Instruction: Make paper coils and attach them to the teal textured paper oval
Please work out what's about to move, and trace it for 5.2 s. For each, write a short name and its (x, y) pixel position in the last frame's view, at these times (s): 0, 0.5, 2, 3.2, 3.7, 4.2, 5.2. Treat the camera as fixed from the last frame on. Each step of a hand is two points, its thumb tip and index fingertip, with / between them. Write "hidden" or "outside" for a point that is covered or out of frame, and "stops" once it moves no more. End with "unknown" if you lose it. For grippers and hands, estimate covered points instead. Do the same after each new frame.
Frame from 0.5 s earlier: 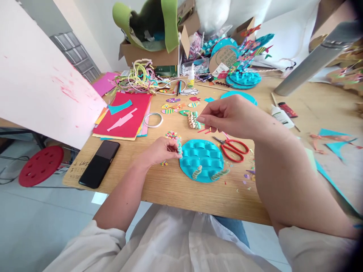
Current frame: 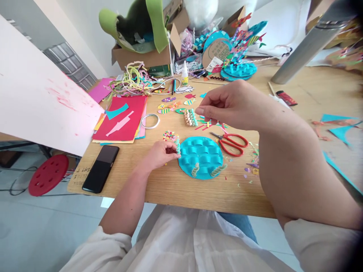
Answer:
teal and cream paper coil: (178, 145) (178, 148) (179, 149) (180, 152) (181, 153) (187, 153) (185, 151)
right hand: (196, 111)/(201, 119) (195, 113)/(202, 118) (192, 135)/(191, 138) (189, 135)/(189, 138) (189, 136)/(188, 138) (190, 134)/(190, 137) (189, 137)/(189, 138)

